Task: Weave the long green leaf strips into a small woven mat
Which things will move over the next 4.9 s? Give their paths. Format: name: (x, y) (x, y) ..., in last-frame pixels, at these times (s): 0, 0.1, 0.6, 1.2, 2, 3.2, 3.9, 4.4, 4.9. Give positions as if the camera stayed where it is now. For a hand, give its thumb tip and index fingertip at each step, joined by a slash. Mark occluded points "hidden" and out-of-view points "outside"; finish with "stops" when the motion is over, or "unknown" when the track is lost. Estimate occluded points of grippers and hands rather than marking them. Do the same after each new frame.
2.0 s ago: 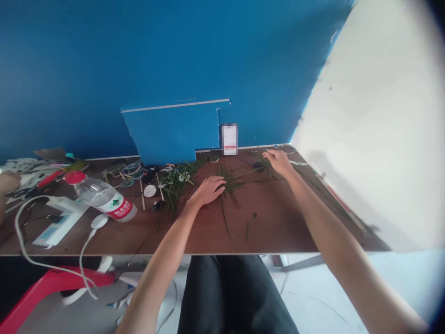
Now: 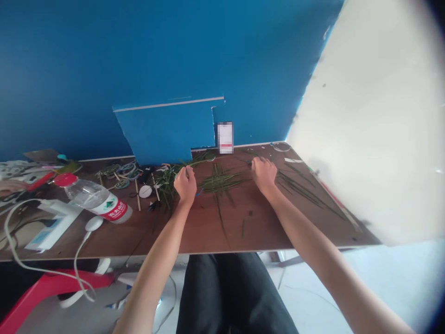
long green leaf strip: hidden hidden hidden hidden hidden (229, 186) (233, 194) (236, 192) (235, 197)
left hand: (188, 168)/(193, 171) (188, 168)/(194, 171) (209, 174)/(211, 175) (215, 178)/(218, 179) (213, 175)/(215, 176) (217, 177)/(216, 169) (220, 179)/(224, 170) (226, 186)/(228, 187) (224, 184)/(228, 184)
right hand: (256, 162)/(254, 163) (264, 160)/(263, 154) (235, 170)/(234, 154) (233, 174)/(225, 169) (226, 179)/(227, 179) (229, 173)/(229, 175) (226, 176)/(228, 182) (235, 169)/(235, 168) (234, 172)/(235, 174)

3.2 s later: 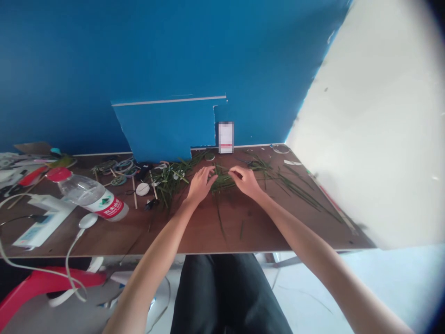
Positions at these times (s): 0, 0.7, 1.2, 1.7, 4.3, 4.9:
long green leaf strip: (228, 186) (232, 194) stops
left hand: (217, 176)/(216, 169) (220, 179)/(224, 169) (226, 186)/(227, 187) (223, 184)/(227, 184) unknown
right hand: (229, 173)/(229, 175) (226, 176)/(227, 181) (235, 169)/(235, 169) stops

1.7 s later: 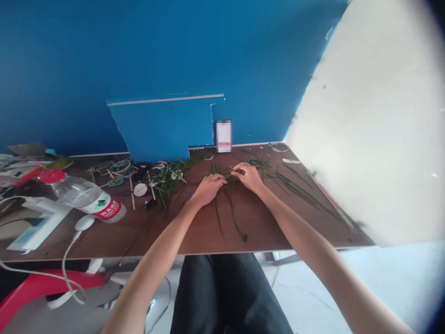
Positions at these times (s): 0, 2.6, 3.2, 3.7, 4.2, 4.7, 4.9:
right hand: (232, 171)/(233, 173) (236, 170)/(235, 171) (235, 171)/(234, 171) (235, 171)/(234, 171) (236, 169)/(236, 169) (238, 171)/(239, 162) (239, 174)/(239, 161)

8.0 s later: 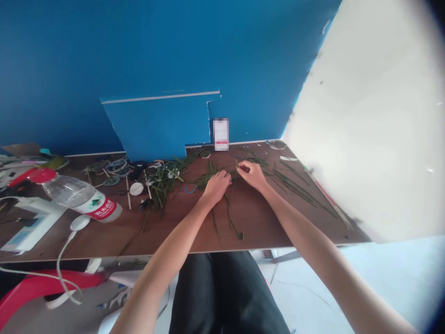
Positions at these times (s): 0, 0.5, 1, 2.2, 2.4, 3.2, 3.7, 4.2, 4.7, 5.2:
left hand: (230, 183)/(228, 182) (229, 181)/(229, 181) (227, 179)/(229, 182) (224, 179)/(227, 180) (225, 180)/(227, 181) (224, 171)/(223, 176) (226, 178)/(230, 176) (225, 176)/(228, 177) (231, 178)/(231, 181) (229, 176)/(228, 178)
right hand: (238, 169)/(237, 169) (238, 169)/(237, 169) (240, 173)/(239, 174) (237, 167)/(239, 170) (238, 167)/(237, 169) (239, 165)/(240, 168) (236, 167)/(237, 171) (238, 165)/(238, 168) (235, 168)/(234, 169) (261, 161)/(254, 153)

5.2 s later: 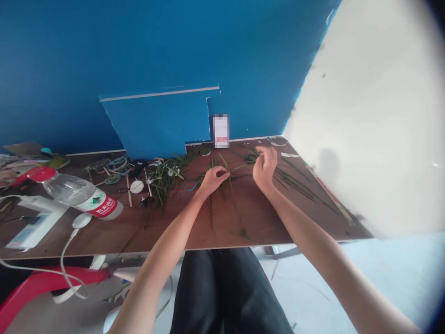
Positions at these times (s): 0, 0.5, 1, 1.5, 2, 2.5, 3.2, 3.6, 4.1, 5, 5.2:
right hand: (261, 158)/(255, 150) (231, 177)/(235, 181) (231, 175)/(231, 177) (230, 178)/(230, 180) (232, 178)/(232, 179) (232, 177)/(233, 179) (231, 177)/(233, 179) (231, 177)/(232, 179) (232, 176)/(232, 178) (240, 175)/(230, 180) (240, 175)/(230, 180)

